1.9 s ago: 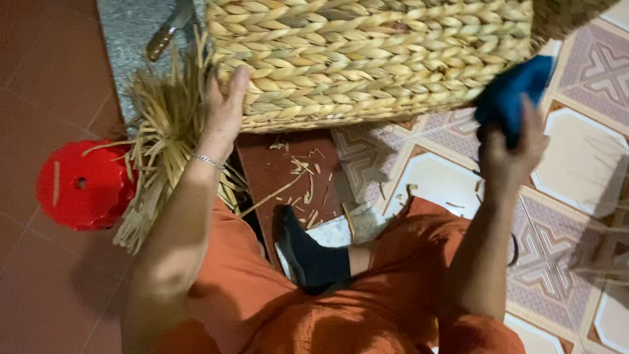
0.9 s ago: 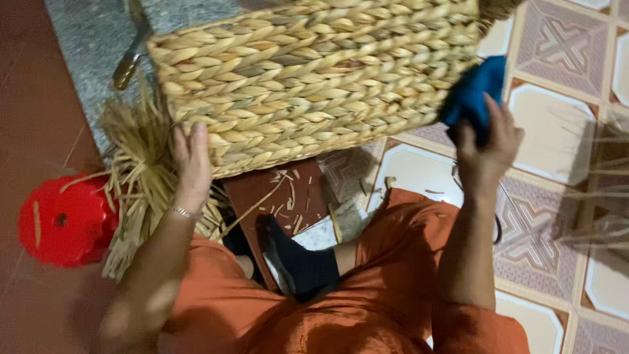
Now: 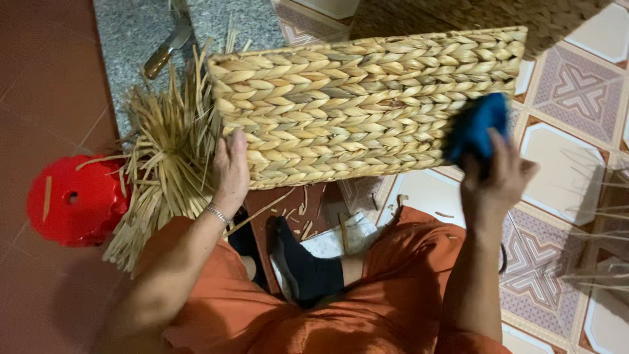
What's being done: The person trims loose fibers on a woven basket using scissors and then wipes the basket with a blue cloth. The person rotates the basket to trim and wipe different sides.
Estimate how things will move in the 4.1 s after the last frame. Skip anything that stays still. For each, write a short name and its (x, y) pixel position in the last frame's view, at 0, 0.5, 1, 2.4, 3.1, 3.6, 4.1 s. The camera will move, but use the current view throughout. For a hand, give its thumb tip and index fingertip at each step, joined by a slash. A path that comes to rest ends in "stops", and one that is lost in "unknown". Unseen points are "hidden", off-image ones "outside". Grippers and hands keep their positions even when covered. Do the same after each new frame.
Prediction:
woven rectangular basket: (366, 108) (360, 103) (366, 112) (357, 127) (351, 130) (344, 146) (331, 163)
blue cloth: (480, 128) (385, 133) (365, 143) (552, 110) (495, 198) (446, 233) (430, 236)
left hand: (237, 135)/(237, 133) (236, 134)/(233, 135) (244, 137)/(241, 135) (210, 133)/(208, 123) (194, 109)/(183, 116) (221, 131)/(203, 120) (374, 251)/(376, 236)
right hand: (470, 154)/(491, 131) (354, 157)/(365, 127) (366, 156)/(363, 146) (522, 135)/(555, 106) (485, 212)/(506, 200) (446, 245)/(445, 230) (434, 241)/(432, 229)

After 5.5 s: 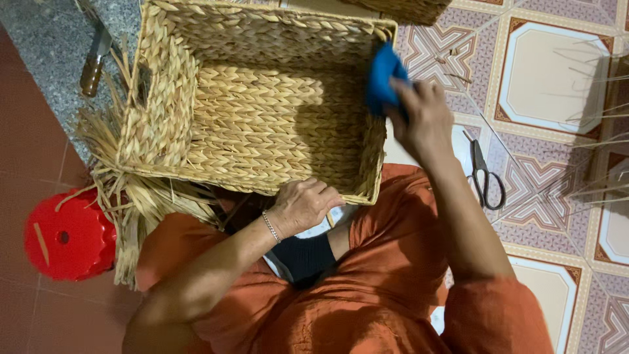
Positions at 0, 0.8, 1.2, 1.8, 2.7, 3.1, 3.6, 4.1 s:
woven rectangular basket: (258, 103) (260, 107) (251, 106) (258, 97) (291, 112) (291, 109) (293, 92) (273, 84)
blue cloth: (386, 79) (391, 53) (368, 154) (387, 52) (399, 205) (395, 186) (404, 135) (401, 185)
left hand: (340, 201)/(329, 200) (340, 199)/(333, 201) (340, 200)/(329, 197) (327, 187)/(309, 188) (307, 187)/(303, 181) (315, 193)/(298, 190) (239, 123)/(243, 116) (152, 141)/(149, 139)
right hand: (388, 108)/(393, 82) (392, 62)/(395, 36) (378, 181)/(375, 155) (398, 75)/(399, 55) (401, 225)/(406, 200) (397, 203)/(402, 183) (406, 155)/(414, 139) (400, 205)/(407, 185)

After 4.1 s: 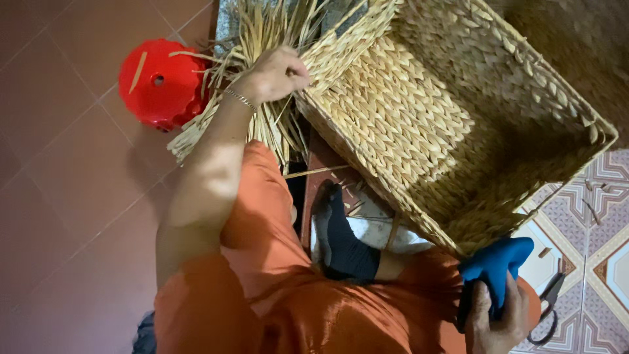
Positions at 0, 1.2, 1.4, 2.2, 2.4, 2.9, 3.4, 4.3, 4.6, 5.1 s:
woven rectangular basket: (452, 113) (430, 122) (438, 130) (447, 87) (416, 78) (453, 76) (481, 108) (470, 92) (477, 86) (469, 93)
blue cloth: (493, 270) (500, 248) (515, 248) (536, 141) (537, 115) (583, 155) outside (597, 152) (354, 184) (611, 164)
left hand: (306, 87)/(303, 84) (461, 284)/(460, 225) (468, 266)/(462, 238) (348, 82)/(349, 86) (335, 94)/(332, 93) outside/(327, 24) (390, 32)/(357, 71) (370, 26)/(337, 65) (368, 23)/(339, 62) (365, 44)/(341, 70)
right hand: (480, 287)/(500, 275) (523, 256)/(514, 244) (538, 256)/(530, 243) (568, 143)/(562, 129) (566, 113)/(547, 94) (589, 168)/(596, 145) (613, 190)/outside (562, 169)/(606, 157) (354, 202)/(354, 186) (575, 177)/(618, 167)

